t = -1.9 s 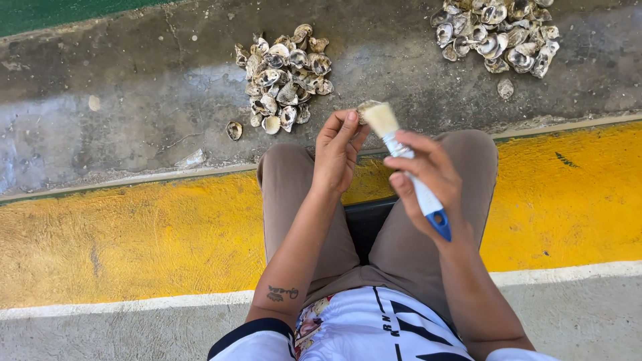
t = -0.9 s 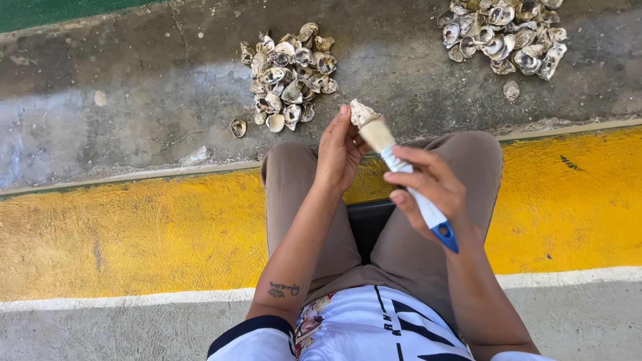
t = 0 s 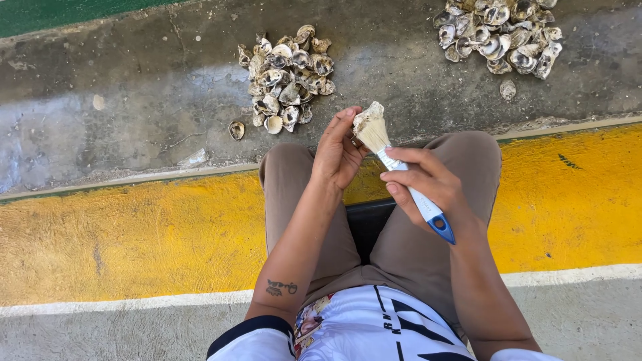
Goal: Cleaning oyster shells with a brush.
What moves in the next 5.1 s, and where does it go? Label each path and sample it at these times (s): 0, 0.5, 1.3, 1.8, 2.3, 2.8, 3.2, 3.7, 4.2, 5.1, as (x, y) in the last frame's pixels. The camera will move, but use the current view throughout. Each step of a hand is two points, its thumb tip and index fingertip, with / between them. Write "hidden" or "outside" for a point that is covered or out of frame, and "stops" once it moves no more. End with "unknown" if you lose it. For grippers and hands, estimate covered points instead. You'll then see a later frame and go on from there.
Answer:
white and blue paintbrush: (406, 178) (432, 154) (428, 163) (425, 173) (429, 182) (460, 158) (453, 158) (452, 152) (437, 163) (420, 179)
small oyster shell with dark interior: (369, 117) (376, 124) (377, 112) (381, 106) (378, 104) (382, 119) (385, 123) (384, 114) (384, 112) (375, 107)
left hand: (348, 111)/(358, 111) (360, 117)/(359, 118) (361, 109)/(362, 111) (364, 109)/(364, 107) (360, 104)/(361, 101) (363, 111)/(367, 109) (367, 113)/(372, 111) (367, 116)/(369, 105) (381, 134)/(367, 101) (369, 132)/(356, 104)
right hand: (390, 183)/(388, 175) (410, 162)/(407, 151) (410, 163)/(409, 155) (406, 170)/(404, 162) (408, 175)/(405, 167) (439, 156)/(439, 143) (429, 157)/(429, 144) (432, 146)/(434, 134) (420, 158)/(417, 150) (403, 170)/(400, 162)

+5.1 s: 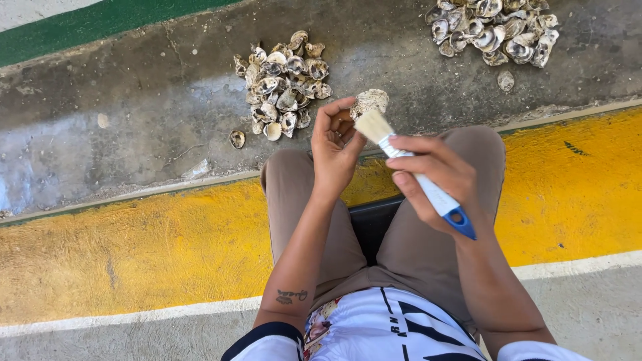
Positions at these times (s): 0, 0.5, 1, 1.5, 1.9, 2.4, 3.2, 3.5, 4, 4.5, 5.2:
white and blue paintbrush: (416, 174) (425, 170) (429, 168) (421, 176) (444, 149) (439, 152) (414, 180) (408, 182) (406, 187) (421, 183) (434, 152)
small oyster shell with dark interior: (370, 104) (369, 102) (376, 105) (382, 108) (378, 116) (374, 108) (366, 103) (376, 107) (382, 118) (378, 114) (377, 124)
left hand: (366, 130)/(351, 102) (366, 128)/(349, 97) (372, 132)/(361, 105) (373, 135)/(366, 107) (372, 136)/(364, 122) (368, 131)/(358, 116) (360, 124)/(355, 90) (354, 119)/(366, 96) (360, 113)/(370, 102) (362, 114)/(365, 101) (361, 115)/(367, 107)
right hand: (399, 166)/(396, 158) (412, 166)/(405, 156) (419, 164)/(411, 156) (406, 171)/(403, 163) (424, 141)/(426, 135) (420, 143)/(420, 137) (400, 177)/(400, 168) (392, 178)/(389, 171) (395, 185)/(387, 180) (409, 171)/(401, 167) (419, 149)/(411, 143)

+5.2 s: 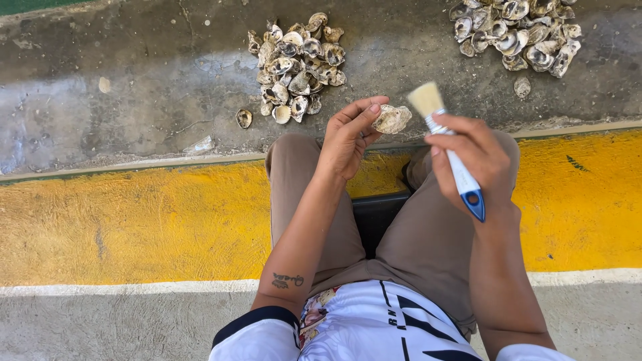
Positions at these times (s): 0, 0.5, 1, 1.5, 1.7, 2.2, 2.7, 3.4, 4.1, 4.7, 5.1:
white and blue paintbrush: (451, 151) (460, 150) (467, 157) (457, 168) (471, 157) (459, 161) (447, 166) (454, 154) (447, 182) (430, 164) (438, 144)
small oyster shell with dark interior: (391, 119) (392, 119) (392, 122) (383, 111) (382, 113) (389, 121) (382, 117) (387, 120) (371, 124) (372, 125) (362, 132)
left hand: (376, 108)/(382, 101) (374, 112)/(381, 102) (382, 118)/(387, 98) (375, 127)/(371, 94) (371, 123)/(372, 92) (382, 133)/(383, 110) (383, 130)/(384, 107) (381, 131)/(384, 106) (359, 105)/(385, 95) (365, 105)/(382, 102) (348, 110)/(371, 109)
right hand: (436, 147)/(429, 140) (442, 148)/(439, 140) (449, 153)/(445, 147) (440, 159)/(437, 153) (451, 148)/(452, 139) (442, 151)/(442, 144) (429, 156)/(429, 148) (435, 144)/(435, 138) (424, 172)/(423, 169) (412, 156)/(410, 148) (423, 138)/(421, 130)

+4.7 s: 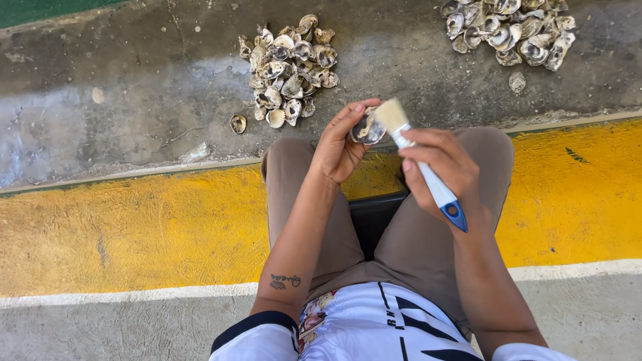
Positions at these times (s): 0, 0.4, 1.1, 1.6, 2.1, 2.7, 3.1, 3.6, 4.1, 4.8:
white and blue paintbrush: (423, 164) (432, 144) (565, 126) (530, 96) (529, 56) (576, 39) (455, 104) (458, 122) (425, 133) (408, 151)
small oyster shell with dark interior: (368, 126) (359, 133) (280, 19) stops
cream oyster shell with dark spot: (507, 37) (507, 37) (507, 37) (507, 37) (512, 46) (550, 20) (401, 120) (387, 117) stops
left hand: (359, 106)/(376, 103) (343, 112)/(367, 110) (277, 100)/(293, 97) (282, 111)/(290, 103) (281, 114)/(290, 107) (324, 130)/(324, 121) (353, 104)/(376, 95) (357, 113)/(368, 99) (357, 117)/(370, 105) (359, 119)/(367, 99)
right hand: (405, 157)/(403, 150) (417, 139)/(414, 130) (564, 110)/(558, 104) (513, 98)/(514, 71) (519, 59)/(520, 68) (555, 38)/(552, 19) (418, 112)/(403, 103) (472, 107)/(448, 110) (412, 131)/(417, 120) (397, 147)/(396, 139)

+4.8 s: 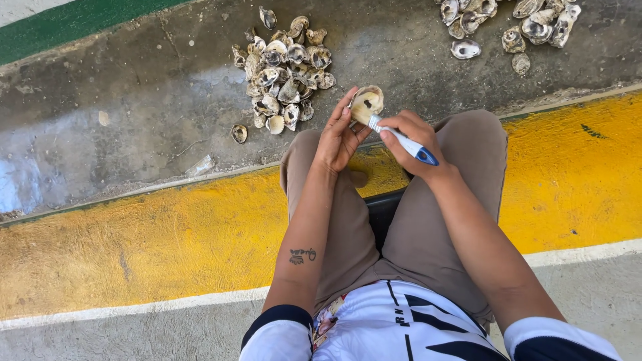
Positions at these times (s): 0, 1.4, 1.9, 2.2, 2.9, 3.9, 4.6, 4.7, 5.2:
white and blue paintbrush: (395, 135) (386, 139) (385, 136) (394, 128) (391, 131) (402, 123) (399, 132) (409, 121) (401, 125)
cream oyster shell with dark spot: (366, 103) (359, 103) (358, 101) (358, 101) (357, 103) (362, 107) (352, 104) stops
right hand: (383, 133)/(382, 125) (372, 138)/(372, 133) (371, 134)/(372, 126) (377, 129)/(380, 116) (377, 129)/(376, 120) (389, 120)/(391, 111) (385, 126)/(384, 122) (395, 117)/(398, 111) (387, 125)/(391, 115)

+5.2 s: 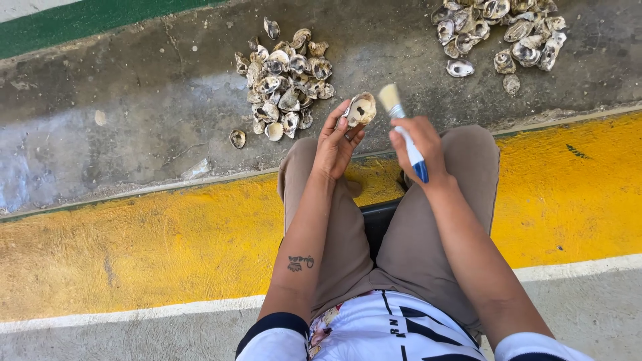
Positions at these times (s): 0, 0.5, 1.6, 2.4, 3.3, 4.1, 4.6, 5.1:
white and blue paintbrush: (404, 133) (397, 134) (383, 148) (433, 115) (393, 158) (418, 126) (421, 119) (413, 120)
cream oyster shell with dark spot: (361, 109) (363, 112) (370, 112) (367, 113) (358, 117) (355, 122) stops
left hand: (346, 118)/(348, 101) (343, 116)/(349, 102) (349, 118)/(356, 101) (346, 114)/(356, 101) (347, 127)/(358, 130) (346, 126)/(356, 125) (348, 125)/(361, 122) (347, 123)/(361, 113)
right hand: (391, 132)/(394, 123) (382, 138)/(386, 123) (368, 153)/(369, 128) (423, 112)/(429, 92) (383, 156)/(377, 147) (417, 116)/(408, 112) (425, 112)/(413, 107) (420, 113)/(405, 110)

